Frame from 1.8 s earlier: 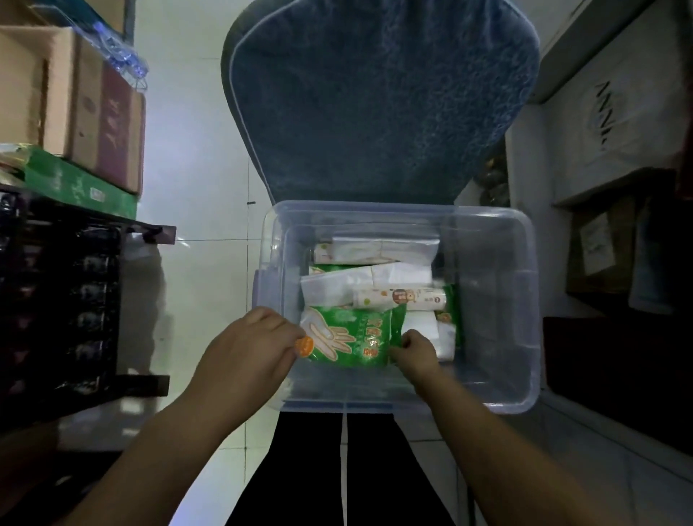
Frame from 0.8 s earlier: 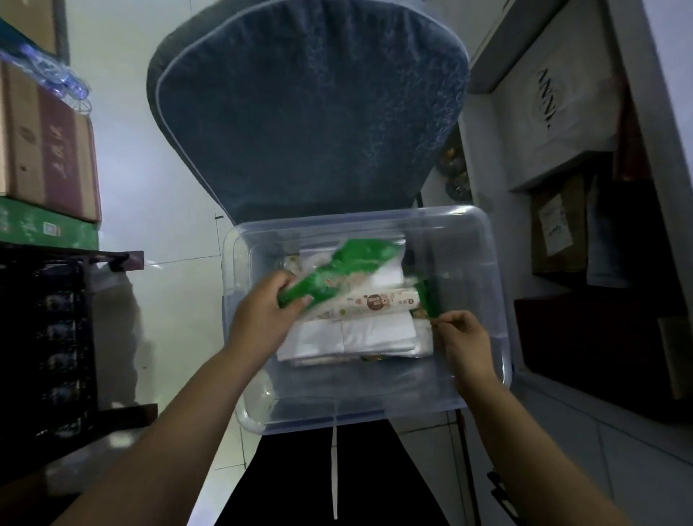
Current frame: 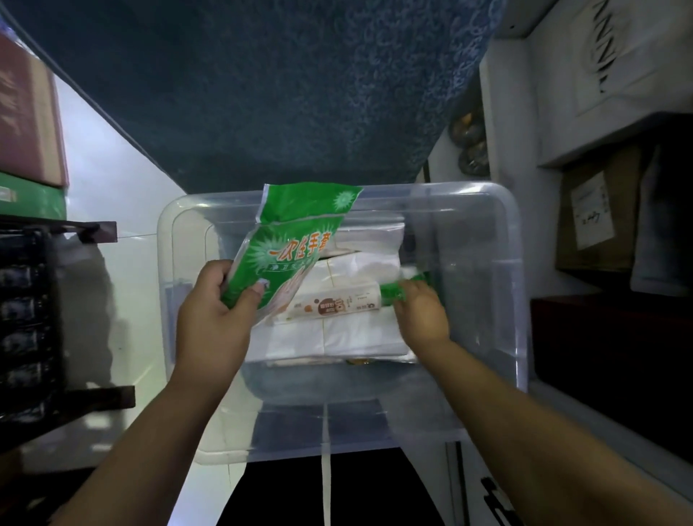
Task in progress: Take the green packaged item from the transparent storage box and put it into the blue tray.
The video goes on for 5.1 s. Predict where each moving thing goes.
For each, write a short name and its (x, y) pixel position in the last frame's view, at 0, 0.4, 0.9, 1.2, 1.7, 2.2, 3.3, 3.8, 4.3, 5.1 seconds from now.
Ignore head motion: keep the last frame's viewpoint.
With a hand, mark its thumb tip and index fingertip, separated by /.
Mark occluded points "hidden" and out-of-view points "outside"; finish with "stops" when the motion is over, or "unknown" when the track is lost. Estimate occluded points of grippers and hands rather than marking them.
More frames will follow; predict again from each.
green disposable glove packet: (290, 252) (308, 270) (290, 311) hidden hidden hidden hidden hidden hidden hidden
second green disposable glove packet: (398, 291) (395, 296) (393, 287) (355, 341) (417, 358) outside hidden hidden hidden hidden
left hand: (257, 280)/(250, 273) (268, 293)/(260, 287) (260, 291)/(257, 279) (271, 270)/(264, 271) (416, 480)/(390, 386) outside unknown
right hand: (402, 299)/(402, 286) (411, 285)/(413, 285) (461, 313)/(469, 307) (468, 365)/(473, 347) (478, 396)/(494, 368) outside unknown

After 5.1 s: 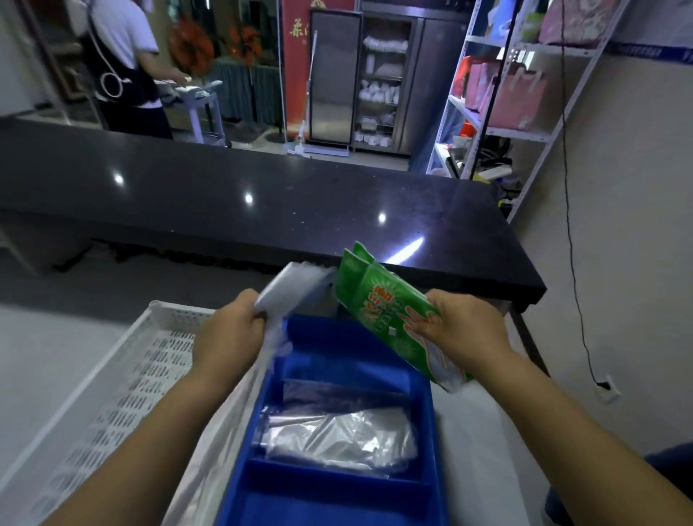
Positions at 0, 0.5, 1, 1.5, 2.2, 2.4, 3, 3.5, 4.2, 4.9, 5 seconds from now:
green disposable glove packet: (398, 320) (340, 354) (337, 351) (349, 343) stops
folded clear plastic gloves: (284, 298) (178, 311) (208, 310) (325, 316) (344, 367) (334, 366) (348, 370) (343, 374) (343, 374) (341, 379) (327, 380)
left hand: (260, 309)/(261, 317) (161, 345)/(161, 351) (191, 340)/(192, 352) (298, 331)/(298, 327) (312, 387)/(320, 349) (290, 345)/(283, 312) (323, 366)/(333, 362) (305, 366)/(324, 353) (295, 362)/(300, 361) (302, 377)/(306, 370) (290, 380)/(297, 374)
right hand: (408, 324)/(426, 316) (356, 352)/(356, 340) (344, 350)/(340, 309) (341, 333)/(343, 274) (382, 383)/(379, 382) (378, 371)/(380, 373) (372, 367)/(369, 342) (376, 369)/(377, 373) (377, 367)/(372, 366) (367, 372)/(357, 363) (348, 379)/(338, 376)

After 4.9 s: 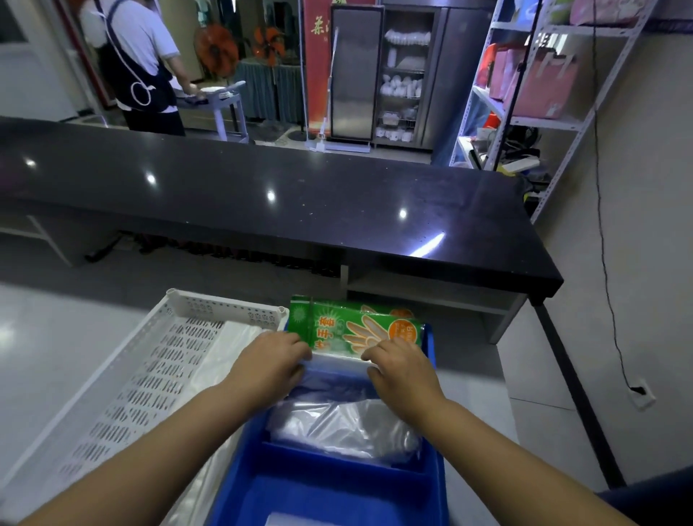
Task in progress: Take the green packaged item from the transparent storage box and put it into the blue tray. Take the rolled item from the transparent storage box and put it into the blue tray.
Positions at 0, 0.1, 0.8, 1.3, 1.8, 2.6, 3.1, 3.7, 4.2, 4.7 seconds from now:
folded clear plastic gloves: (338, 364) (322, 362) (352, 366) stops
left hand: (304, 363)/(309, 356) (292, 365)/(299, 359) outside unknown
right hand: (369, 360)/(360, 351) (349, 367)/(340, 364) outside outside outside outside outside outside outside outside

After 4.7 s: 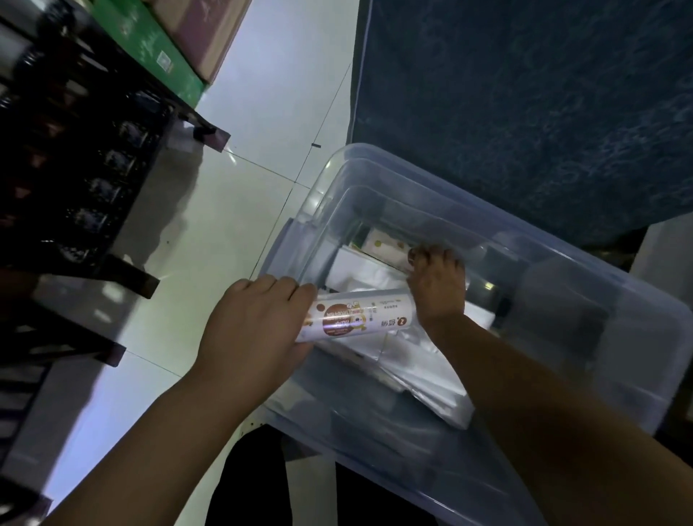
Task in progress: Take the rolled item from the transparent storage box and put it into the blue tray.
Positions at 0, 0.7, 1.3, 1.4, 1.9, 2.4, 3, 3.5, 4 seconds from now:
white roll with bear label: (349, 317) (346, 328) outside outside hidden hidden hidden hidden hidden
second white roll with bear label: (406, 256) (556, 367) hidden hidden hidden hidden hidden hidden hidden
left hand: (299, 361)/(299, 309) (292, 404)/(294, 345) outside outside unknown
right hand: (418, 284)/(421, 262) (496, 357)/(520, 317) outside unknown

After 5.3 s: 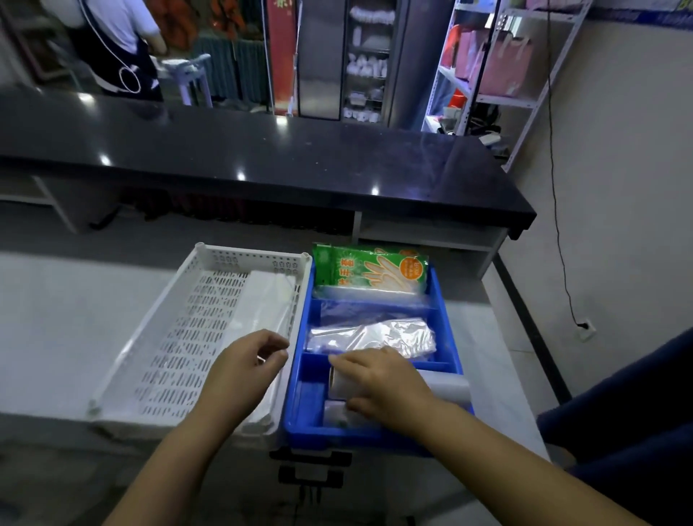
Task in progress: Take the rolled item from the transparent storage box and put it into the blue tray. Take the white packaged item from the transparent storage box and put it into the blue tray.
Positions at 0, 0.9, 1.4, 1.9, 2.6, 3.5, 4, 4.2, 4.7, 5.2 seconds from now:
clear cling film roll: (401, 387) (383, 381) stops
left hand: (284, 350)/(291, 346) (113, 500)/(109, 499) outside unknown
right hand: (349, 403)/(331, 356) (266, 428)/(258, 423) outside outside outside outside outside outside outside outside

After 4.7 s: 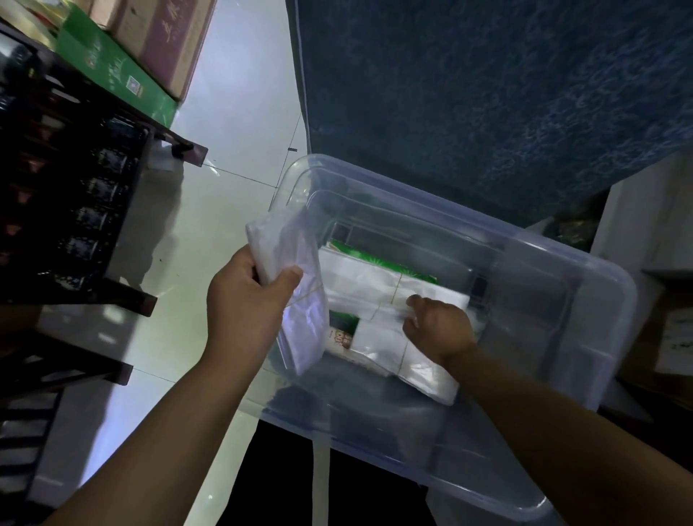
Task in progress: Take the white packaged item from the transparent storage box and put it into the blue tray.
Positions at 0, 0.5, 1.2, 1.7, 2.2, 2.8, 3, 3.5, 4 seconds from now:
bundle of white plastic bags: (295, 291) (302, 309) (323, 311) (444, 236) outside hidden hidden hidden hidden
second bundle of white plastic bags: (406, 358) (403, 356) (445, 359) hidden hidden hidden hidden hidden hidden
left hand: (295, 266)/(284, 269) (303, 286)/(293, 288) (305, 268)/(306, 289) (429, 238)/(468, 275) unknown
right hand: (408, 318)/(411, 303) (384, 377)/(387, 351) (439, 331)/(423, 304) (447, 340)/(487, 283) unknown

